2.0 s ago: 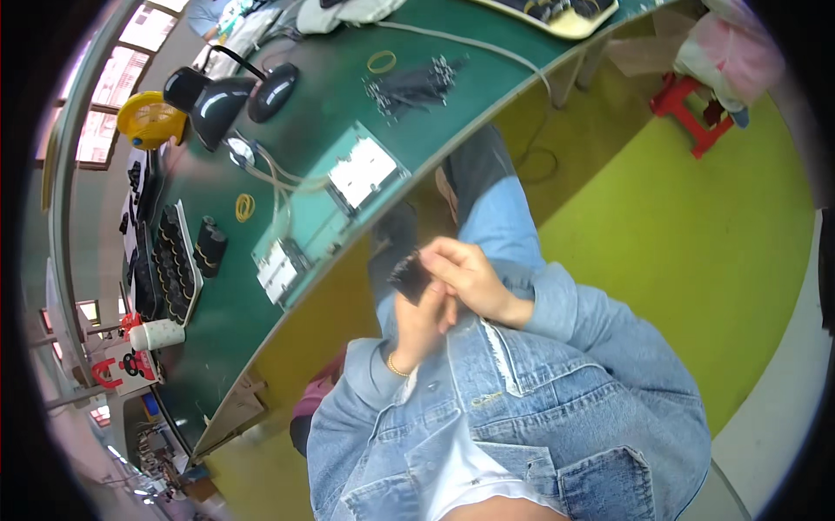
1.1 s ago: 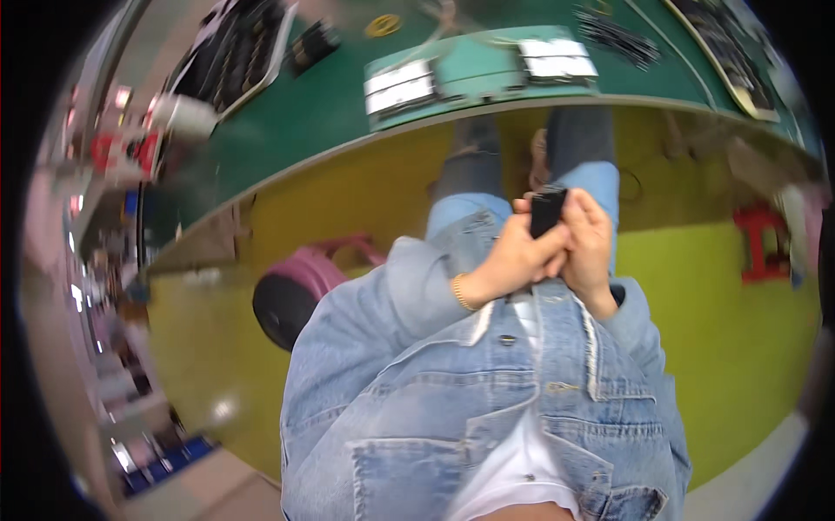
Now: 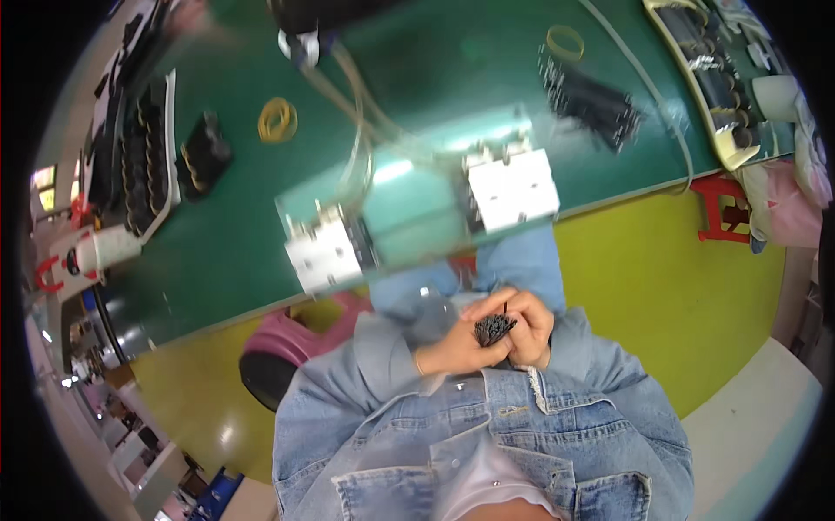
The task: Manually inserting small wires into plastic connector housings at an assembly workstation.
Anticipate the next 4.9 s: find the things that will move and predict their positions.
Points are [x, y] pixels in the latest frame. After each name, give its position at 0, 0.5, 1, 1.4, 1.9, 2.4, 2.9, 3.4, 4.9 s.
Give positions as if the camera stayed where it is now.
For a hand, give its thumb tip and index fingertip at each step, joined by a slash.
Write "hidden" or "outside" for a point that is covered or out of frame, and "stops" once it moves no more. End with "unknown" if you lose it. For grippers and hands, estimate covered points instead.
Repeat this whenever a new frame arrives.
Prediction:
bundle of black wires: [493, 330] [499, 363] [487, 410] [483, 403] [489, 395] [491, 403] [506, 408] [495, 365] [459, 310]
left hand: [511, 341]/[516, 318] [512, 371]/[512, 358] [506, 412]/[502, 404] [502, 407]/[502, 394] [504, 400]/[504, 391] [509, 402]/[509, 387] [508, 413]/[511, 403] [501, 382]/[499, 373] [485, 316]/[486, 324]
right hand: [510, 322]/[502, 319] [515, 349]/[503, 351] [506, 412]/[492, 410] [502, 404]/[488, 399] [504, 396]/[489, 391] [506, 399]/[493, 396] [599, 310]/[583, 306] [566, 303]/[561, 300] [511, 297]/[490, 290]

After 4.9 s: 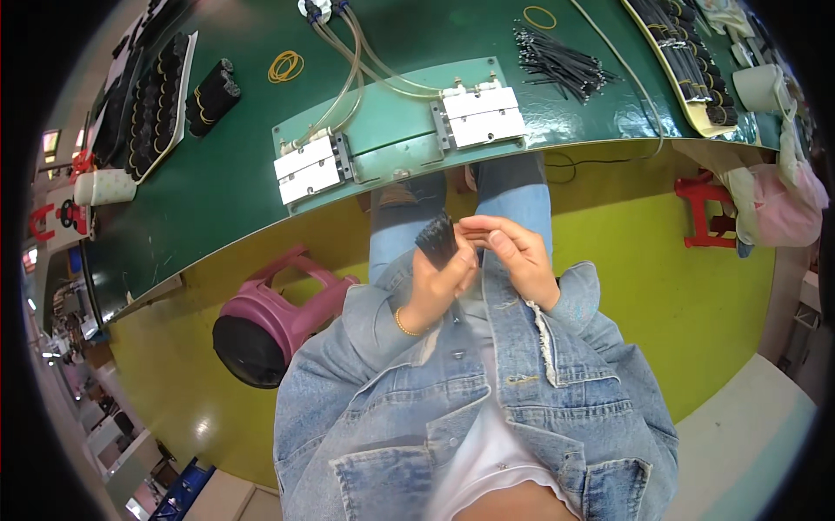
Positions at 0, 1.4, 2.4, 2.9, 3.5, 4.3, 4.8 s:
bundle of black wires: [437, 242] [399, 228] [397, 223] [399, 227] [396, 224] [397, 227] [404, 230]
left hand: [463, 248]/[464, 261] [426, 223]/[433, 227] [422, 225]/[434, 217] [424, 218]/[436, 210] [424, 219]/[433, 213] [422, 220]/[434, 205] [431, 226]/[439, 214]
right hand: [490, 231]/[469, 226] [418, 194]/[409, 212] [419, 197]/[412, 210] [421, 194]/[412, 217] [417, 188]/[414, 215] stops

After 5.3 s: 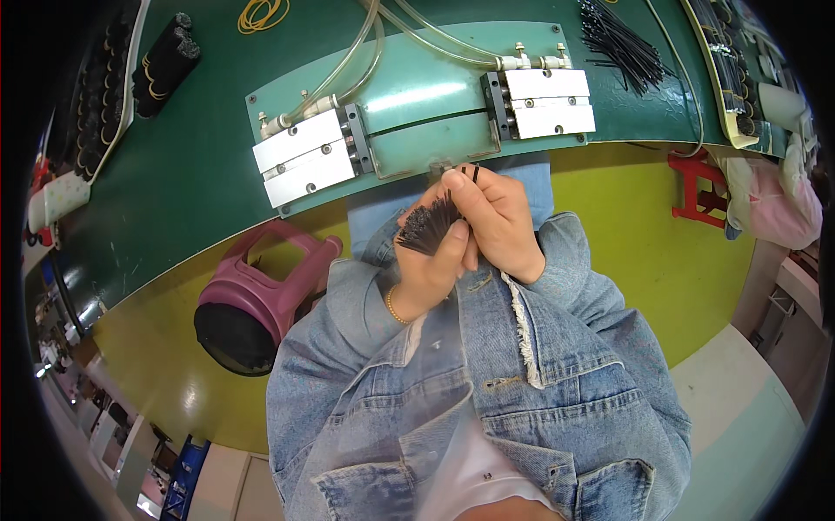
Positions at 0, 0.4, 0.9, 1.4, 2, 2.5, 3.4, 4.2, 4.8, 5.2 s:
left hand: [461, 222]/[461, 188] [459, 219]/[467, 197] [452, 218]/[465, 190] [450, 211]/[454, 179] [452, 214]/[457, 188] [452, 215]/[454, 179] [455, 209]/[456, 179] [452, 216]/[461, 200] [454, 207]/[462, 198] [449, 210]/[460, 200]
right hand: [456, 175]/[436, 208] [454, 176]/[434, 204] [456, 196]/[437, 208] [464, 185]/[435, 193] [456, 180]/[437, 208] unknown

